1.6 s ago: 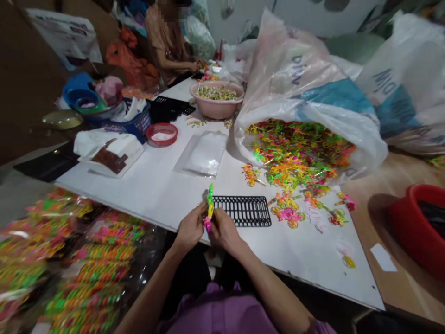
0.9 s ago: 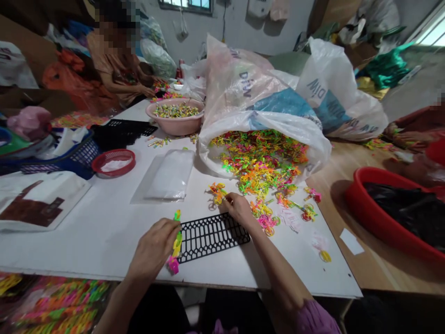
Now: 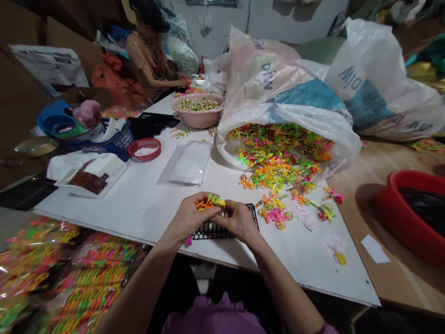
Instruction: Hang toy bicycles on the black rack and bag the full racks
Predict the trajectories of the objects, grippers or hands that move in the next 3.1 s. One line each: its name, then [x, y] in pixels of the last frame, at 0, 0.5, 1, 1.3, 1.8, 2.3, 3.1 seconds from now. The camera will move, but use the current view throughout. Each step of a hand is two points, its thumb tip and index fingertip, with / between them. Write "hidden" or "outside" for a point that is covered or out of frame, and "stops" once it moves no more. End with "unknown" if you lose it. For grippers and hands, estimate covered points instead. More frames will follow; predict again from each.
black plastic rack: [224, 225] [224, 225] [229, 219] [231, 222] [234, 223] [225, 218] [229, 211]
yellow and pink toy bicycle: [188, 240] [188, 240] [191, 230] [196, 234] [203, 237] [196, 228] hidden
orange, green and yellow toy bicycle: [211, 202] [230, 198] [205, 206] [202, 206] [207, 204] [201, 194] [201, 196]
orange and yellow toy bicycle: hidden hidden hidden [248, 181] [248, 178] [217, 200] [203, 218]
left hand: [220, 208]/[217, 200] [188, 202]/[185, 191] [199, 209]/[202, 200] [204, 211]/[205, 208] [207, 215]/[208, 212] [214, 198]/[210, 188] [197, 228]/[199, 218]
right hand: [212, 216]/[218, 217] [210, 207]/[214, 209] [206, 214]/[203, 209] [205, 218]/[203, 212] [252, 174]/[249, 175] [226, 204]/[227, 201] [207, 228]/[205, 226]

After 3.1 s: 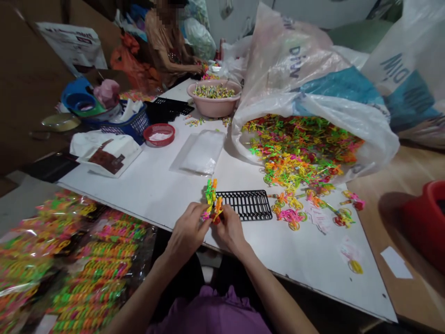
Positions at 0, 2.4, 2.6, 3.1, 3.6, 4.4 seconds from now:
black plastic rack: [241, 205] [228, 222] [229, 221] [239, 219] [242, 220] [236, 239]
green toy bicycle: [208, 188] [204, 200] [206, 198] hidden hidden hidden
orange, green and yellow toy bicycle: [214, 186] [208, 197] [210, 195] hidden hidden hidden
orange and yellow toy bicycle: [218, 209] [214, 216] [215, 215] [211, 225] hidden hidden
yellow toy bicycle with pink trim: hidden [283, 198] [288, 195] [233, 197] [222, 198] [223, 208]
orange toy bicycle: hidden hidden hidden [272, 189] [272, 189] [256, 184]
left hand: [209, 218]/[211, 208] [204, 239]/[204, 229] [204, 238]/[206, 227] [213, 202]/[217, 195] [223, 204]/[223, 199] [221, 221]/[224, 220]
right hand: [218, 219]/[216, 218] [294, 200]/[292, 201] [294, 200]/[293, 198] [223, 205]/[222, 207] [219, 206]/[218, 204] [249, 196]/[247, 195]

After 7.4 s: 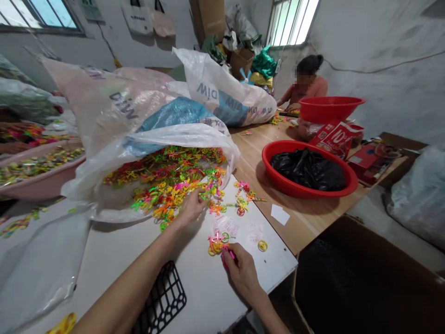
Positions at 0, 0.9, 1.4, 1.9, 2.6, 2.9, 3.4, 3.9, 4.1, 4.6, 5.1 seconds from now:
black plastic rack: [159, 304] [159, 304] [159, 304] [151, 310] [151, 302] [148, 307] [145, 318] [134, 331] outside outside outside
green toy bicycle with pink wheels: [207, 193] [131, 257] [111, 299] outside outside outside outside outside outside outside hidden
green and yellow toy bicycle: hidden hidden hidden hidden hidden hidden [156, 228] [137, 259] [135, 262] [135, 259] [59, 333]
left hand: [208, 201]/[206, 193] [80, 303]/[92, 261] outside outside outside outside outside outside outside outside outside
right hand: [225, 251]/[223, 254] [112, 290]/[117, 290] outside unknown

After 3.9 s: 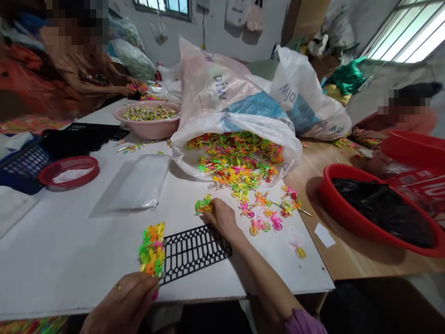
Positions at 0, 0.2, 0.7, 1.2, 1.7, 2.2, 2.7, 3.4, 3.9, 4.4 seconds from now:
black plastic rack: [193, 252] [193, 254] [191, 254] [179, 271] [186, 259] [188, 255] [188, 257] [190, 251] [191, 253] [188, 255]
green and yellow toy bicycle: [204, 206] [204, 207] [204, 205] [178, 222] [171, 236] [161, 235] [162, 233] [163, 238] [163, 237] [163, 234]
left hand: [152, 298]/[157, 284] [153, 298]/[156, 285] [151, 297]/[155, 285] [179, 238]/[174, 232] [154, 248]/[164, 240] [160, 243]/[163, 238] [161, 247]/[165, 243] [157, 243]/[163, 232] [162, 243]/[169, 230] [164, 245]/[168, 240]
right hand: [206, 211]/[211, 205] [213, 205]/[215, 202] [213, 208]/[213, 206] [180, 238]/[179, 233] [169, 243]/[168, 243] [168, 244]/[167, 240] [191, 221]/[187, 216] [165, 245]/[166, 242] [166, 244]/[165, 241] [191, 220]/[186, 216]

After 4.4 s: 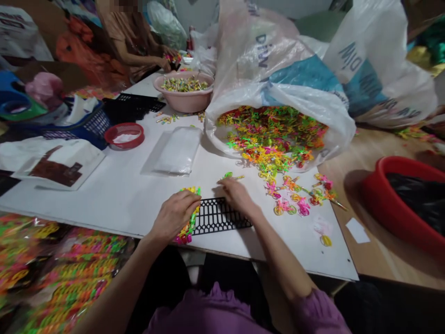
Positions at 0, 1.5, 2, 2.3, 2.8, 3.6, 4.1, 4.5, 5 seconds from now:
black plastic rack: [218, 214] [213, 203] [217, 210] [219, 218] [224, 216] [219, 219] [214, 218] [213, 209] [212, 209]
orange and green toy bicycle: [228, 177] [202, 214] [197, 219] [195, 228] [196, 224] [195, 225] [190, 223] hidden hidden
orange toy bicycle with yellow wheels: hidden hidden hidden hidden hidden hidden [229, 181] [216, 179] [212, 194]
left hand: [199, 202]/[201, 200] [195, 222]/[202, 214] [197, 233]/[204, 228] [190, 209]/[189, 199] [194, 206]/[196, 198] [196, 212]/[199, 208] [192, 207]/[194, 204] [208, 188]/[202, 176] [192, 197]/[198, 193]
right hand: [220, 188]/[215, 184] [202, 219]/[198, 220] [202, 230]/[199, 230] [209, 206]/[207, 199] [199, 209]/[201, 210] [222, 185]/[226, 181] [235, 180]/[232, 179] [220, 190]/[219, 188] [205, 199]/[202, 196]

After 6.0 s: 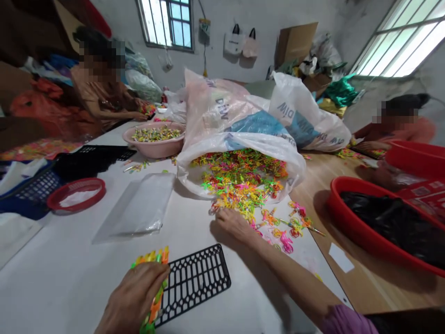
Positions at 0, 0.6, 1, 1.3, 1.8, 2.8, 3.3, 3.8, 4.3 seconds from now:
black plastic rack: [189, 284] [183, 271] [175, 271] [174, 267] [185, 282] [183, 285] [183, 285] [185, 288] [184, 290]
orange toy bicycle with yellow wheels: [165, 256] [159, 248] [153, 249] [150, 251] [164, 260] hidden hidden hidden hidden
yellow toy bicycle with red wheels: [218, 207] [201, 223] [192, 260] [169, 280] [162, 299] hidden hidden hidden hidden
yellow, pink and red toy bicycle: hidden hidden hidden hidden hidden [196, 227] [192, 234] [178, 263] [169, 255]
left hand: [161, 279]/[169, 271] [164, 258]/[164, 259] [150, 283]/[157, 271] [160, 297]/[165, 281] [161, 320]/[170, 310] [177, 242]/[168, 224] [155, 248]/[153, 234] [171, 273]/[175, 258] [168, 280]/[175, 274]
right hand: [220, 222]/[218, 223] [202, 234]/[205, 230] [175, 277]/[181, 272] [170, 288]/[166, 288] [177, 302]/[172, 300] [208, 232]/[204, 228] [184, 257]/[189, 250] [179, 269]/[174, 268] [209, 226]/[204, 222]

